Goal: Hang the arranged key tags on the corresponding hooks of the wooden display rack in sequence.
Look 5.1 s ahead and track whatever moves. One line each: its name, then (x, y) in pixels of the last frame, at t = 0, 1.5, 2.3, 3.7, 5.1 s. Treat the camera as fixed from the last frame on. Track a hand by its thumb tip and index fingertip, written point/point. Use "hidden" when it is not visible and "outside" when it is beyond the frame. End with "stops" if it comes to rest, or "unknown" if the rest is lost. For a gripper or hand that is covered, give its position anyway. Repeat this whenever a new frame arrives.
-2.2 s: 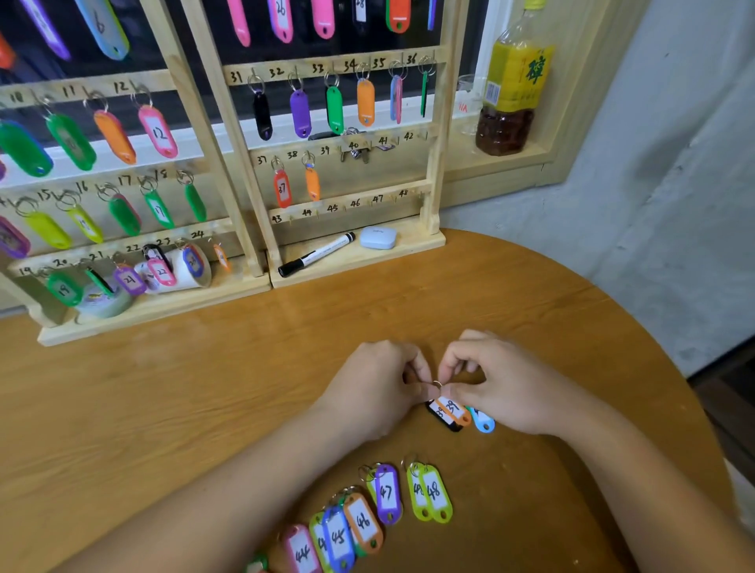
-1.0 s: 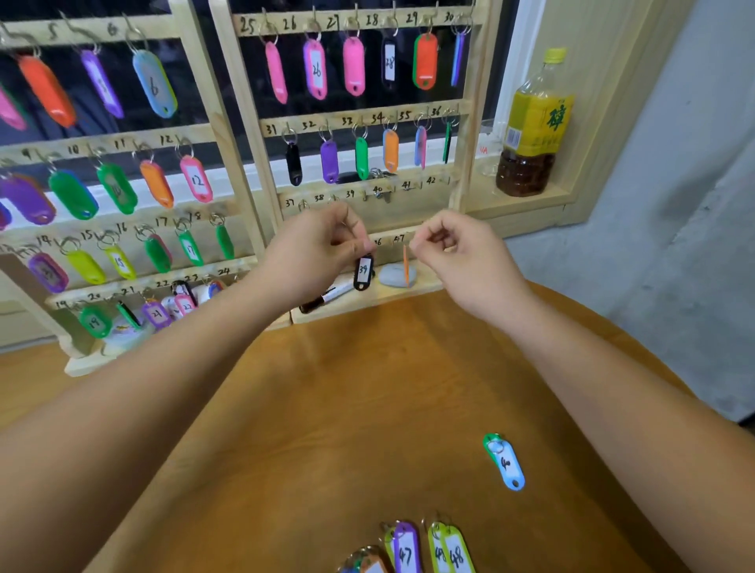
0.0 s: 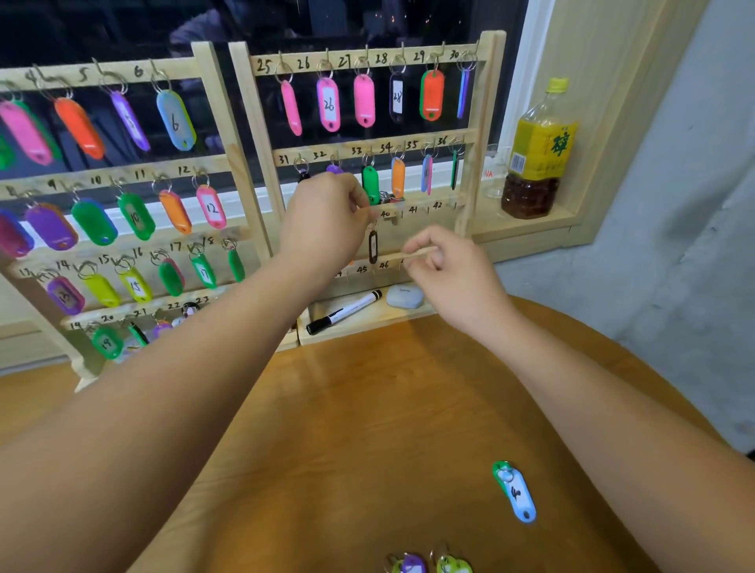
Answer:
green key tag 40: (501, 476) (515, 485) (420, 362) (397, 234) (399, 242)
light blue key tag 40: (518, 495) (525, 468) (454, 325) hidden hidden
left hand: (376, 205)/(363, 210) (500, 461)/(501, 459) (413, 340)/(411, 344) (398, 199)/(392, 208) outside
right hand: (414, 259)/(408, 259) (523, 482)/(523, 463) (449, 309)/(450, 306) (434, 304)/(430, 284) outside

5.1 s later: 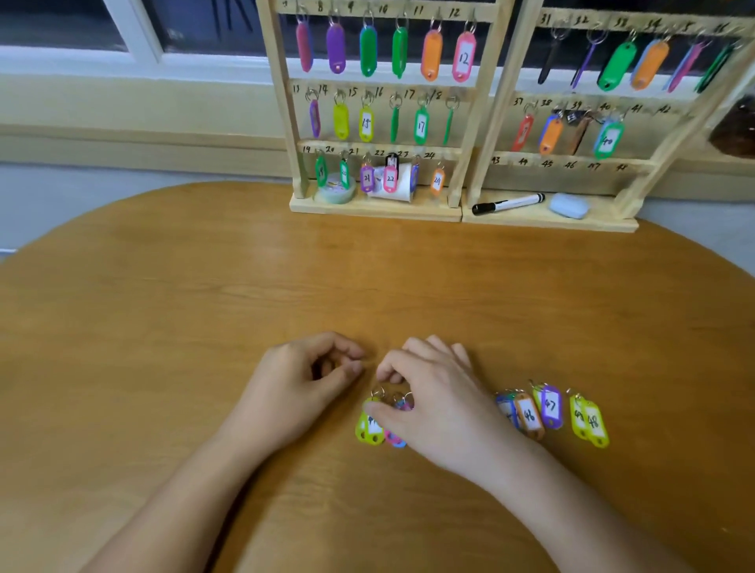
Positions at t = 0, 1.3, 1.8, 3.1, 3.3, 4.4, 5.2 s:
yellow key tag 41: (363, 426) hidden (451, 338) (635, 142) (648, 137) (629, 136) (629, 136)
yellow key tag 41: (374, 424) (410, 364) (470, 333) (664, 130) hidden hidden hidden
left hand: (357, 366)/(360, 362) (397, 369)/(396, 346) (433, 329)/(438, 319) (650, 116)/(648, 115) (666, 112)/(668, 109) (645, 132)/(646, 131) (431, 367)/(433, 358)
right hand: (362, 404)/(381, 383) (408, 342)/(404, 346) (465, 312)/(471, 300) (673, 106)/(678, 99) (670, 113)/(666, 103) (656, 194)/(652, 182) (472, 359)/(470, 354)

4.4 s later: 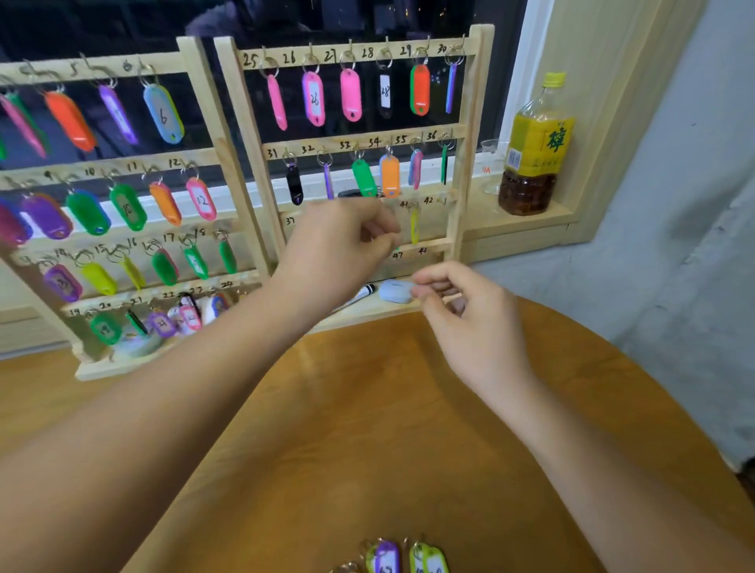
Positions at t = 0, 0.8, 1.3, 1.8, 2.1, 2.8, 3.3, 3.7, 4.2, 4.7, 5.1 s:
pink key tag 42: outside outside outside outside (319, 463) (450, 218) hidden hidden hidden hidden hidden
light blue key tag 42: outside outside outside outside (245, 502) (428, 250) (450, 218) (445, 223) (433, 228) stops
left hand: (393, 237)/(394, 236) outside outside outside (240, 482)/(235, 483) (427, 219)/(427, 225) (445, 188)/(449, 193) (445, 188)/(440, 189) (368, 331)/(373, 334) (224, 572)/(228, 566) outside
right hand: (425, 291)/(414, 284) (264, 563)/(256, 559) outside outside (320, 425)/(324, 435) (459, 190)/(454, 199) (463, 191)/(455, 202) (471, 227)/(465, 222) (377, 370)/(374, 371) outside outside

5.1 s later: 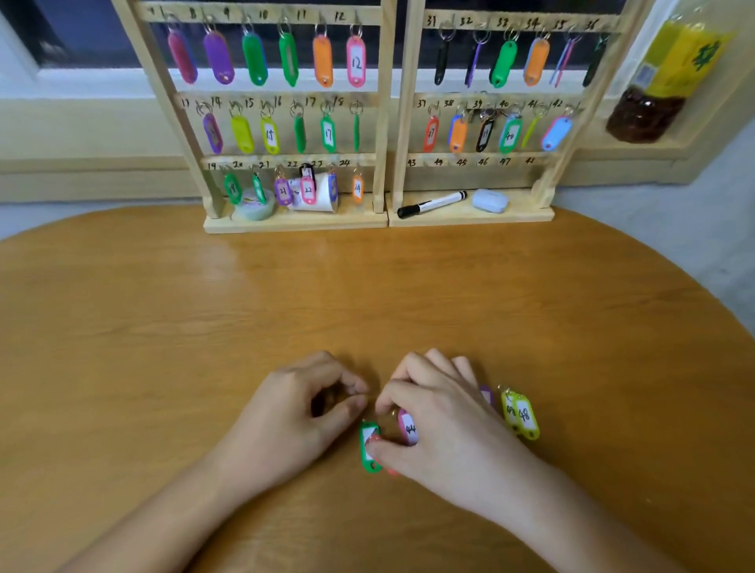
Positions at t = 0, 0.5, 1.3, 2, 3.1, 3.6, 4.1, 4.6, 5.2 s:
red key tag 43: (386, 462) (372, 442) (373, 376) (427, 177) hidden hidden hidden hidden hidden
green key tag 43: (370, 448) (369, 447) (358, 394) (409, 213) (422, 187) stops
pink key tag 44: (408, 426) (408, 426) (408, 426) (408, 426) (408, 426) (408, 426) (409, 416) (426, 347) (468, 218)
left hand: (359, 407)/(365, 400) (355, 424)/(357, 420) (359, 366)/(354, 373) (409, 190)/(410, 193) (411, 226)/(410, 222) (372, 369)/(379, 362) (379, 393)/(387, 387) (410, 400)/(408, 383) (449, 414)/(436, 388)
right hand: (364, 447)/(381, 421) (366, 430)/(369, 413) (385, 350)/(389, 352) (433, 157)/(428, 164) (443, 273)/(438, 275) (403, 409)/(409, 388) (398, 393)/(409, 393) (428, 325)/(431, 328) (468, 207)/(466, 206)

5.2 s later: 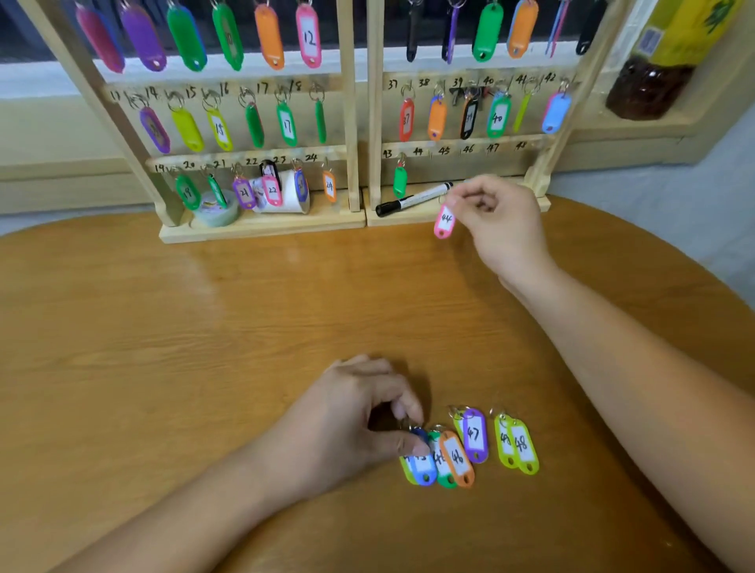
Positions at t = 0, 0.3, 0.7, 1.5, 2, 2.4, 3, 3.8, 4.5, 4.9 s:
pink key tag 44: (446, 220) (433, 170) (429, 176) stops
blue key tag 45: (422, 463) (414, 453) (412, 452) (394, 407) (391, 407) (385, 406) (388, 381) (462, 175) (452, 171) hidden
yellow key tag 45: (408, 468) (400, 460) (398, 459) (384, 416) (380, 416) (370, 410) (369, 387) (443, 194) (460, 176) (456, 175)
left hand: (432, 451)/(418, 417) (422, 440)/(407, 412) (419, 440)/(406, 412) (395, 399)/(373, 378) (389, 401)/(359, 377) (379, 393)/(354, 373) (367, 359)/(360, 352) (445, 177)/(443, 170) (454, 144)/(450, 138) (441, 242)/(432, 229)
right hand: (451, 202)/(448, 201) (443, 154)/(439, 155) (454, 170)/(442, 172) (398, 393)/(387, 373) (390, 390)/(372, 377) (383, 396)/(366, 375) (395, 353)/(399, 357) (474, 152)/(472, 158) (493, 156)/(478, 159) (481, 268)/(472, 267)

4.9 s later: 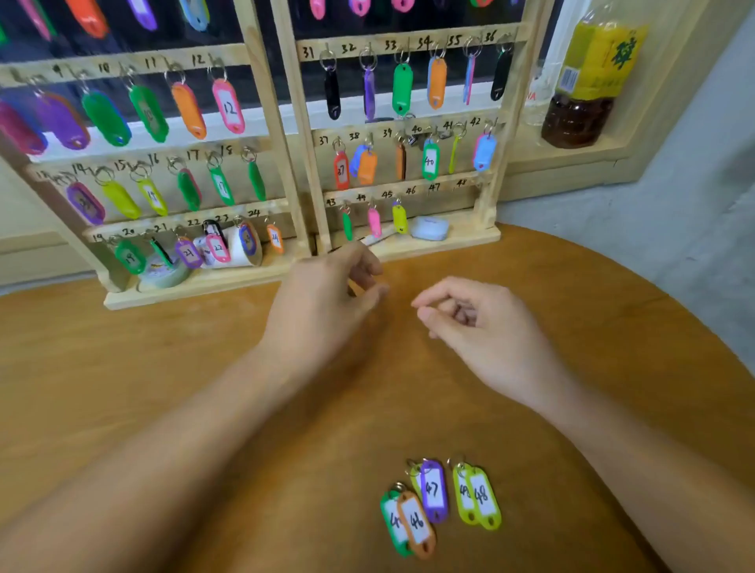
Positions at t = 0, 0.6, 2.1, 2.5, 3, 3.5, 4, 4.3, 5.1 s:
orange key tag 46: (416, 523) (418, 523) (419, 438) (452, 318) (443, 220) hidden hidden hidden hidden
green key tag 46: (395, 521) (398, 526) (368, 493) (382, 379) (435, 231) (432, 208) (428, 212) stops
left hand: (384, 289)/(374, 276) (380, 504)/(379, 482) (367, 462)/(361, 465) (384, 354)/(371, 357) (424, 213)/(425, 220) (426, 184)/(425, 188) (423, 189)/(419, 184) (403, 307)/(399, 300) (411, 474)/(410, 463)
right hand: (425, 313)/(415, 313) (403, 516)/(398, 477) (401, 431)/(399, 423) (441, 306)/(441, 286) (441, 203)/(439, 192) (444, 218)/(427, 196) (457, 266)/(447, 248) (449, 367)/(440, 360) (424, 457)/(429, 461)

